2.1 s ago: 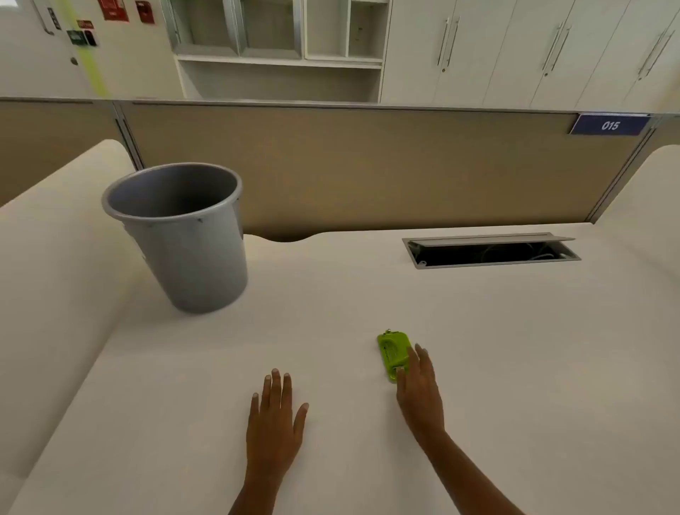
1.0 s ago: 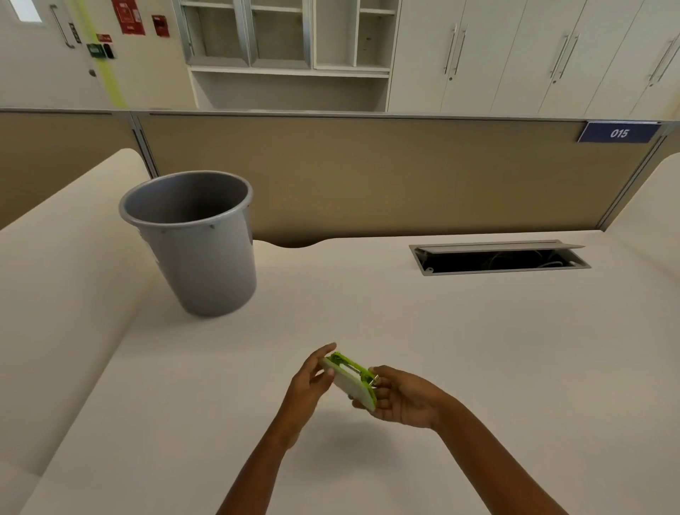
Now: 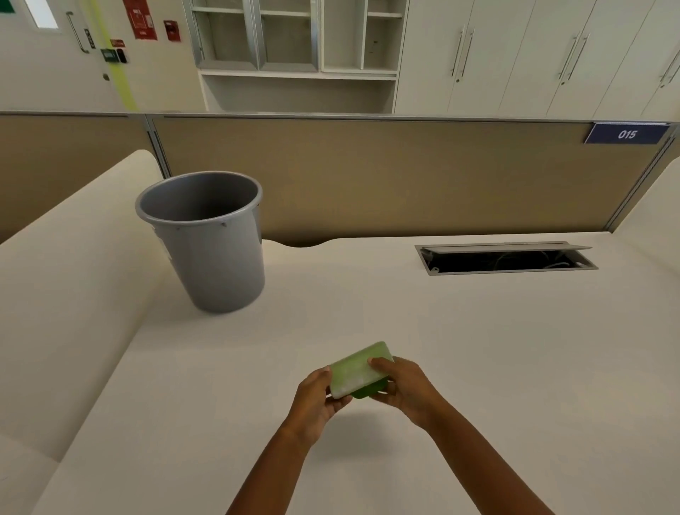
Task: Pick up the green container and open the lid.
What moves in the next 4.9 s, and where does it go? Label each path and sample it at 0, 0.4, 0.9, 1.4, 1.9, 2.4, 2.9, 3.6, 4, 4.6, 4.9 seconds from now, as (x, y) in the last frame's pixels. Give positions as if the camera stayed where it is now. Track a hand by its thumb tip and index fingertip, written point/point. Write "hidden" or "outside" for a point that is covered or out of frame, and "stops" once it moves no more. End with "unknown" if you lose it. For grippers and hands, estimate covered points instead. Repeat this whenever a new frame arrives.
green hole punch container: (362, 372) (340, 381) (341, 375) (349, 379) (354, 378) (333, 367) (332, 370) (348, 384) (350, 384) (363, 374) (363, 372)
left hand: (333, 369)/(345, 368) (326, 353)/(357, 355) (328, 349)/(355, 346) (335, 347)/(359, 349) (340, 345)/(362, 355) (310, 342)/(339, 336) (309, 347)/(340, 339) (333, 356)/(359, 361) (333, 359)/(359, 360) (346, 386)/(365, 376) (343, 386)/(361, 376)
right hand: (367, 362)/(364, 362) (343, 404)/(331, 371) (368, 347)/(351, 353) (362, 339)/(348, 348) (363, 350)/(352, 352) (355, 368)/(342, 375) (364, 370)/(352, 371) (349, 365)/(342, 357) (351, 366)/(344, 363) (367, 357)/(360, 353) (367, 353)/(360, 353)

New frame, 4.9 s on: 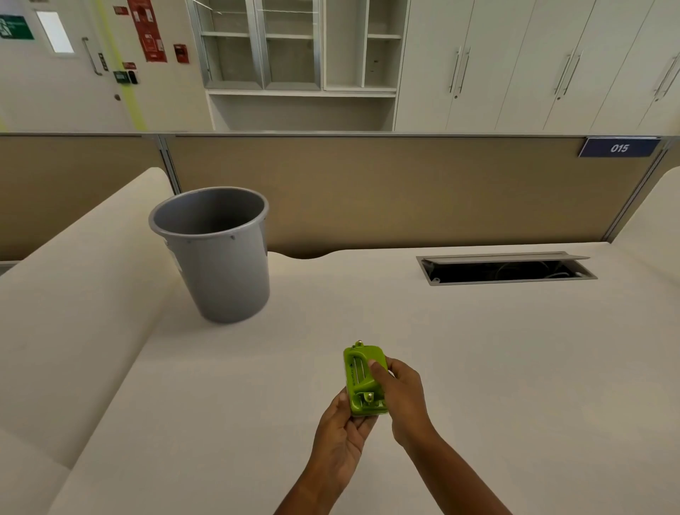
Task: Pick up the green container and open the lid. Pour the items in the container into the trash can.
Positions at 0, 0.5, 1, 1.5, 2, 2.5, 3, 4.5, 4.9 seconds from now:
green hole punch container: (367, 379) (354, 389) (355, 396) (360, 373) (380, 364) (386, 363) (404, 366) (420, 389) (420, 389)
transparent plastic lid: hidden hidden hidden (343, 392) (354, 386) (355, 386) (342, 386) (346, 368) (353, 366)
left hand: (347, 392)/(364, 382) (334, 375)/(367, 370) (335, 381)/(365, 376) (327, 375)/(357, 369) (335, 370)/(370, 362) (336, 369)/(367, 361) (323, 371)/(350, 364) (324, 356)/(346, 350) (334, 354)/(349, 348)
right hand: (370, 360)/(363, 360) (358, 369)/(349, 365) (358, 368)/(356, 369) (374, 363)/(366, 370) (390, 380)/(392, 373) (377, 392)/(369, 374) (419, 352)/(412, 355) (373, 361)/(349, 372) (365, 357)/(338, 358)

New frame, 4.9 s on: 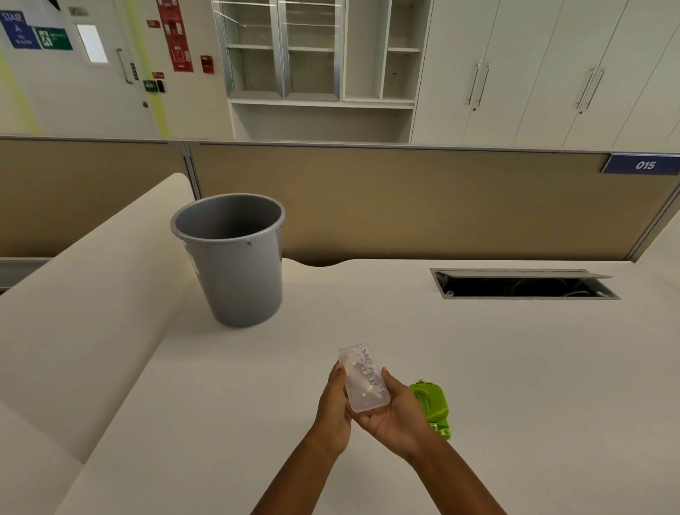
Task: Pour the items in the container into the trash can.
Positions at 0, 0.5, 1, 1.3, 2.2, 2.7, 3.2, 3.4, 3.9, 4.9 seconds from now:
transparent plastic lid: (363, 378) (357, 363) (313, 290) (282, 258) (228, 209) (215, 234) (214, 229) (216, 212) (221, 207) (212, 228)
left hand: (345, 364)/(360, 359) (317, 337)/(303, 325) (242, 261)/(212, 246) (227, 240)/(191, 227) (229, 235)/(190, 226) (232, 233)/(178, 222) stops
right hand: (376, 369)/(349, 368) (367, 352)/(340, 357) (323, 284)/(299, 287) (292, 250)/(273, 254) (221, 200)/(224, 207) (199, 221)/(212, 228) (209, 213)/(219, 222) (218, 202)/(215, 208) (225, 198)/(220, 204) (215, 219)/(215, 220)

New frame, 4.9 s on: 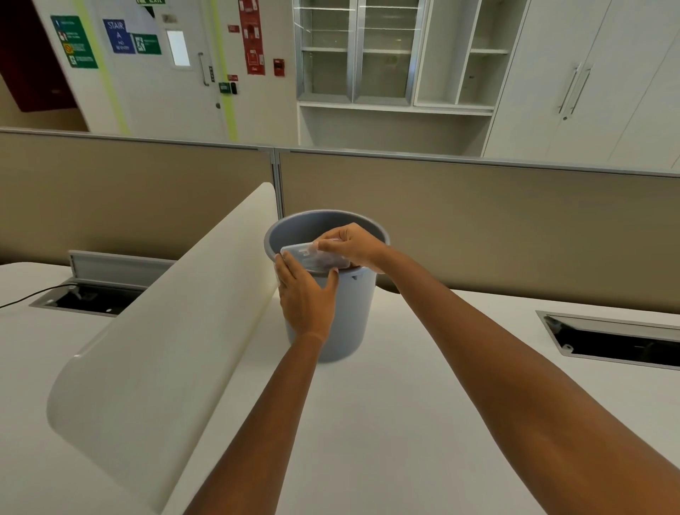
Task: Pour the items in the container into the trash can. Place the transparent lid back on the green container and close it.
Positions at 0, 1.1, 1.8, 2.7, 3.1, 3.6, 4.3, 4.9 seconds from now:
green hole punch container: hidden hidden outside outside outside outside (541, 506) (550, 514)
transparent plastic lid: (313, 256) (386, 248) (463, 421) (473, 481) (470, 488) (467, 488) (469, 486) (449, 484)
left hand: (335, 265)/(280, 246) (333, 275)/(288, 257) (431, 401)/(466, 407) (449, 451)/(480, 450) (443, 457)/(482, 457) (447, 461)/(476, 459) (466, 476)/(480, 459) (470, 476)/(471, 466)
right hand: (319, 247)/(315, 245) (395, 249)/(391, 251) (482, 425)/(461, 417) (594, 511)/(582, 489) outside/(592, 508) (571, 505)/(563, 499) (529, 475)/(517, 468) (536, 479)/(526, 474)

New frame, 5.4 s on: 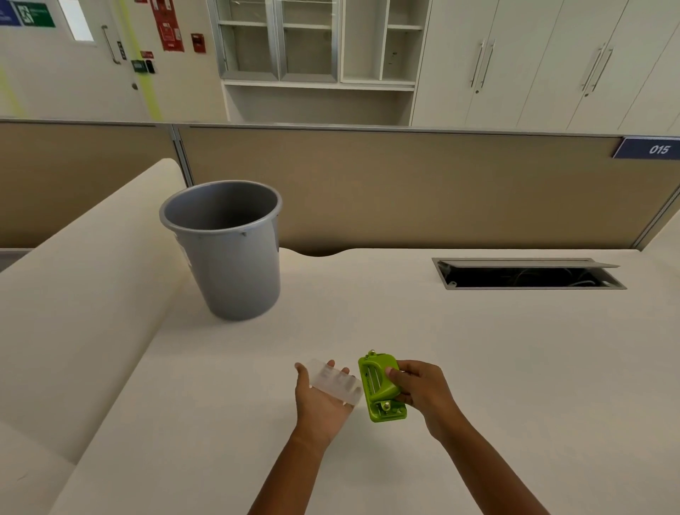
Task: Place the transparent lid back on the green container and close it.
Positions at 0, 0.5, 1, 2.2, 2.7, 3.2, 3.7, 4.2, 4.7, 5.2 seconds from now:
green hole punch container: (382, 387) (381, 390) (384, 378) (363, 379) (360, 380) (360, 384) (356, 394) (362, 399) (374, 406) (357, 388)
transparent plastic lid: (333, 381) (326, 380) (340, 387) (345, 391) hidden hidden hidden hidden hidden hidden
left hand: (302, 360)/(339, 358) (297, 364)/(323, 364) (332, 376)/(342, 363) (336, 356)/(358, 342) (334, 356)/(355, 341) (334, 355)/(362, 344) (329, 360)/(359, 353) (338, 361)/(368, 358) (355, 365)/(382, 363) (330, 353)/(356, 349)
right hand: (386, 372)/(382, 371) (384, 375)/(380, 372) (386, 368)/(383, 365) (369, 366)/(364, 359) (368, 367)/(361, 359) (370, 374)/(361, 364) (358, 382)/(353, 385) (372, 357)/(363, 367) (384, 367)/(382, 373) (374, 401)/(364, 397)

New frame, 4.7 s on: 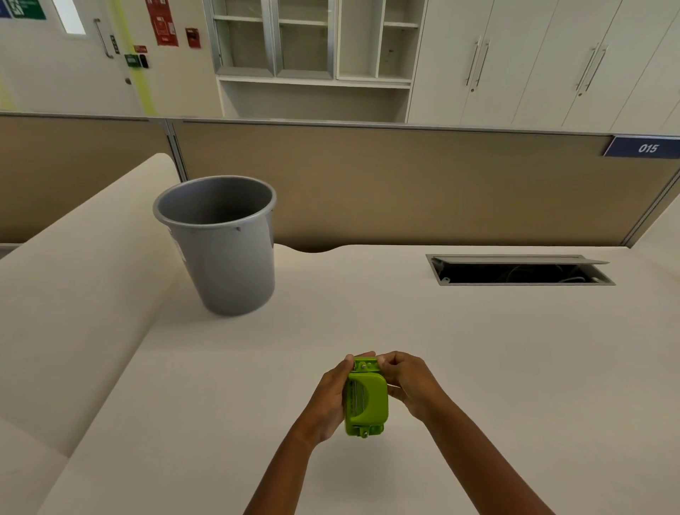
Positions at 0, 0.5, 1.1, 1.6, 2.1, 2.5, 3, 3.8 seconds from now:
green hole punch container: (365, 397) (349, 380) (353, 382) (374, 358) (372, 363) (373, 366) (375, 377) (412, 388)
left hand: (348, 358)/(374, 357) (323, 346)/(349, 343) (329, 346)/(356, 345) (357, 378)/(370, 366) (356, 392)/(369, 389) (361, 388)/(374, 384) (360, 403)/(375, 393) (331, 399)/(322, 370)
right hand: (377, 360)/(374, 365) (366, 393)/(356, 390) (369, 395)/(362, 390) (384, 371)/(377, 366) (382, 375)/(378, 373) (387, 378)/(382, 375) (386, 366)/(380, 372) (419, 383)/(418, 378)

